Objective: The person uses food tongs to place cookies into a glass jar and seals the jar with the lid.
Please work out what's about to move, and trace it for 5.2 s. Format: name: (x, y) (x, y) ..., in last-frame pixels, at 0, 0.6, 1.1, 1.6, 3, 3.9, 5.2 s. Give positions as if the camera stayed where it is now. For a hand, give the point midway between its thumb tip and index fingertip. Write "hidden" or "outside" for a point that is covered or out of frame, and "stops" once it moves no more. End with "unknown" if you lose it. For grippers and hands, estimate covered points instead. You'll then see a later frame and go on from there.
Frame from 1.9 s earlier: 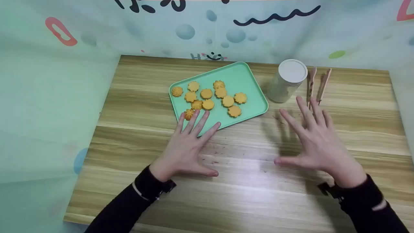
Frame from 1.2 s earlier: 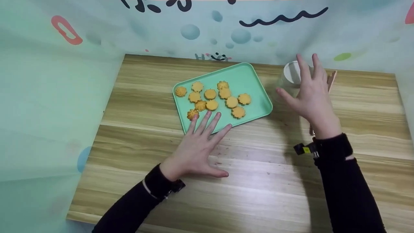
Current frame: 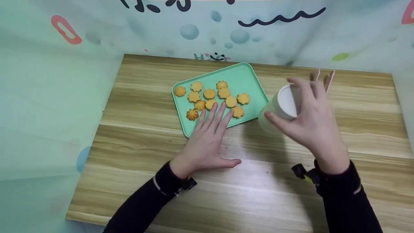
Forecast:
clear glass jar: (275, 115) (248, 145) (247, 143) (245, 142) (245, 139) (247, 148) (244, 139)
white round jar lid: (294, 101) (263, 137) (258, 140) (256, 138) (255, 135) (257, 146) (253, 134)
left hand: (235, 132) (248, 136) (256, 135) (253, 136) (251, 132) (254, 144) (250, 131)
right hand: (276, 93) (248, 132) (243, 136) (240, 134) (242, 129) (245, 147) (246, 126)

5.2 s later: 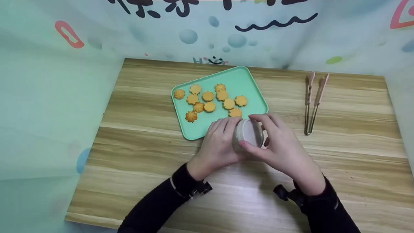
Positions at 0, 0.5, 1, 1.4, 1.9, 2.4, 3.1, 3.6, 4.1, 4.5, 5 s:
white round jar lid: (250, 134) (252, 137) (253, 138) (253, 135) (252, 136) (253, 138) (254, 138) (254, 135) (255, 136) (257, 136) (270, 128)
right hand: (244, 126) (247, 135) (249, 139) (248, 126) (247, 126) (247, 132) (247, 134) (249, 126) (247, 129) (250, 131) (264, 121)

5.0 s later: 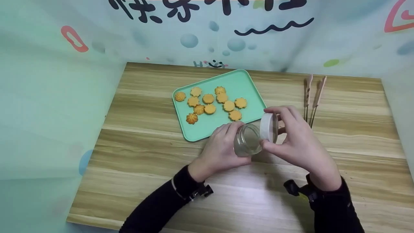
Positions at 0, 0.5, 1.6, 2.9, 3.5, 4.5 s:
white round jar lid: (269, 128) (271, 124) (279, 111) stops
right hand: (263, 122) (265, 118) (275, 106) (289, 102) (314, 99) (314, 104)

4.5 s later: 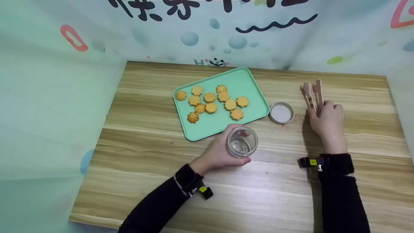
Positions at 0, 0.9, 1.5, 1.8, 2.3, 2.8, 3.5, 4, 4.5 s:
pink food tongs: (316, 105) (317, 95) (289, 98) (267, 101) (257, 101) (264, 102) (262, 106) (278, 102) (280, 136)
golden flower-shaped cookie: (242, 102) (242, 102) (242, 102) (242, 102) (242, 102) (242, 102) (242, 101) (251, 90) (242, 130)
right hand: (317, 102) (315, 86) (289, 94) (270, 98) (260, 98) (267, 102) (264, 107) (277, 101) (283, 135)

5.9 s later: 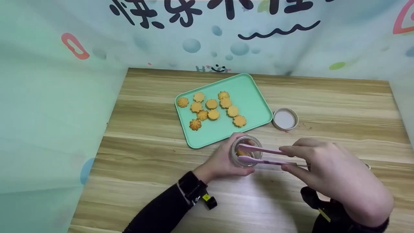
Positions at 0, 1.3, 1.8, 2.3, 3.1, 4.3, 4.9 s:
pink food tongs: (282, 158) (272, 113) (263, 120) (262, 125) (270, 119) (285, 152) (278, 153)
golden flower-shaped cookie: (239, 121) (239, 121) (239, 121) (242, 122) (247, 113) (246, 144) (243, 150)
right hand: (279, 154) (274, 115) (265, 120) (264, 123) (271, 120) (286, 152) (277, 152)

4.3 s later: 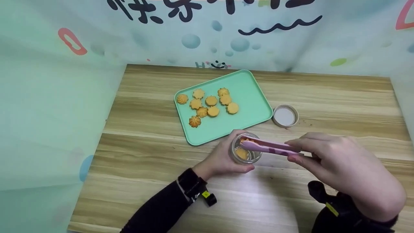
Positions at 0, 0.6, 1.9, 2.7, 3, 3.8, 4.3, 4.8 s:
pink food tongs: (285, 150) (278, 150) (279, 153) (264, 108) (255, 109) (252, 116) (254, 115) (255, 113)
golden flower-shaped cookie: (246, 141) (243, 147) (240, 150) stops
right hand: (287, 149) (277, 149) (277, 150) (265, 107) (256, 108) (255, 115) stops

